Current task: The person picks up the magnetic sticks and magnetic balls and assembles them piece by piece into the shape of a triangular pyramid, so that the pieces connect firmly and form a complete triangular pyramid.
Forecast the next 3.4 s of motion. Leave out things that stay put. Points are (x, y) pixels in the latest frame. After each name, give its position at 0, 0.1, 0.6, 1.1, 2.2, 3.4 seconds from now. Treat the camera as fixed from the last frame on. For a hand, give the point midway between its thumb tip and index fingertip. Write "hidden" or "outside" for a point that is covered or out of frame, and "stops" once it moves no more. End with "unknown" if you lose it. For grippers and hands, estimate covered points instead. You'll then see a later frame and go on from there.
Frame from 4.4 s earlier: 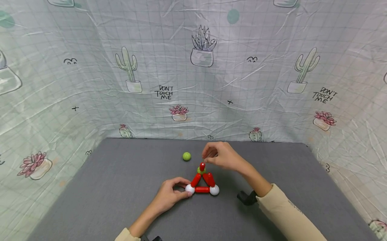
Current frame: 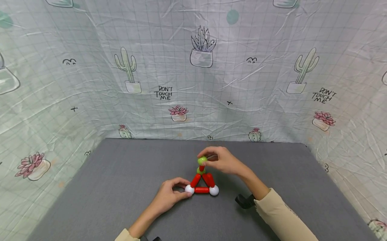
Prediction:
green magnetic ball: (202, 161) (202, 161) (205, 166) (206, 170) (202, 172) (202, 172)
right hand: (199, 162) (199, 163) (202, 167) (204, 172) (196, 179) (199, 176)

